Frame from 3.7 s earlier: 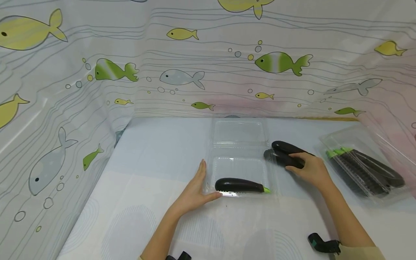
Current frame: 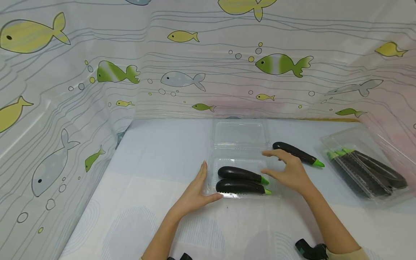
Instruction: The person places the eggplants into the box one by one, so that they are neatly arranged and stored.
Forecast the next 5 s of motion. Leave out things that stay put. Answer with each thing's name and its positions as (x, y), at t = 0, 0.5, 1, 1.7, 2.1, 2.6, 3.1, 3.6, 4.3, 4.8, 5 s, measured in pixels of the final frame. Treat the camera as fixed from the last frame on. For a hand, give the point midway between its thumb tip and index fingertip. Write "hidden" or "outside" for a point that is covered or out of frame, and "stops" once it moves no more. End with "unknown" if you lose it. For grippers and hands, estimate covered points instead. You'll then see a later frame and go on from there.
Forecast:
dark eggplant with green stem: (297, 153) (297, 153) (297, 154) (296, 152) (295, 153) (297, 150) (287, 149) (271, 152) (246, 159) (240, 161) (240, 161)
right hand: (259, 164) (279, 159) (291, 154) (295, 153) (298, 158) (301, 154) (291, 153) (275, 156) (249, 162) (242, 164) (242, 164)

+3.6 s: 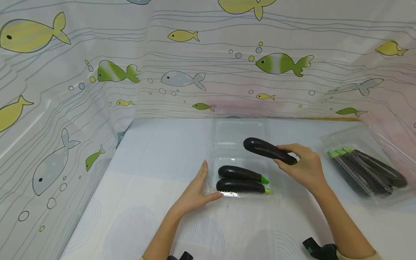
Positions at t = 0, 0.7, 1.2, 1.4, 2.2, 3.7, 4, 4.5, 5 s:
dark eggplant with green stem: (271, 151) (247, 158) (240, 160) (240, 160) (244, 164) stops
right hand: (275, 155) (249, 161) (242, 163) (242, 163) (250, 160) (263, 144) (264, 143) (266, 139) (266, 139)

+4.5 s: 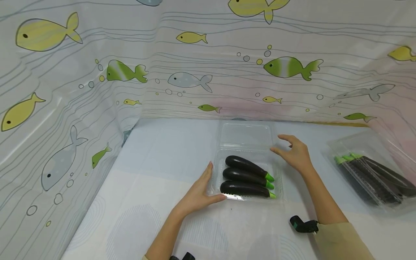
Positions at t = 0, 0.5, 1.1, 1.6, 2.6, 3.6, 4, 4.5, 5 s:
right hand: (272, 143) (272, 142) (274, 140) (277, 142) (280, 144) (285, 140) (288, 135) (291, 133) (291, 139)

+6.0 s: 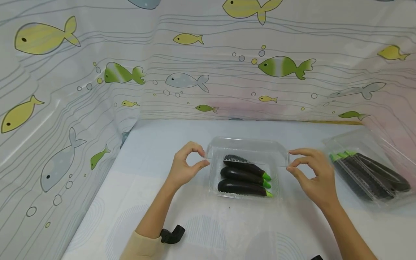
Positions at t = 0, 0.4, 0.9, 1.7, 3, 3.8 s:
left hand: (202, 160) (203, 182) (205, 195) (201, 190) (216, 176) (216, 177)
right hand: (288, 170) (284, 190) (280, 202) (278, 203) (318, 168) (361, 174)

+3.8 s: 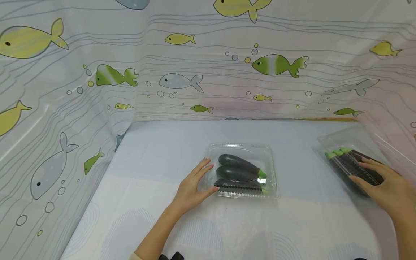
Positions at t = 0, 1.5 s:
clear box packed with eggplants: (363, 165) (339, 169)
right hand: (356, 171) (367, 163)

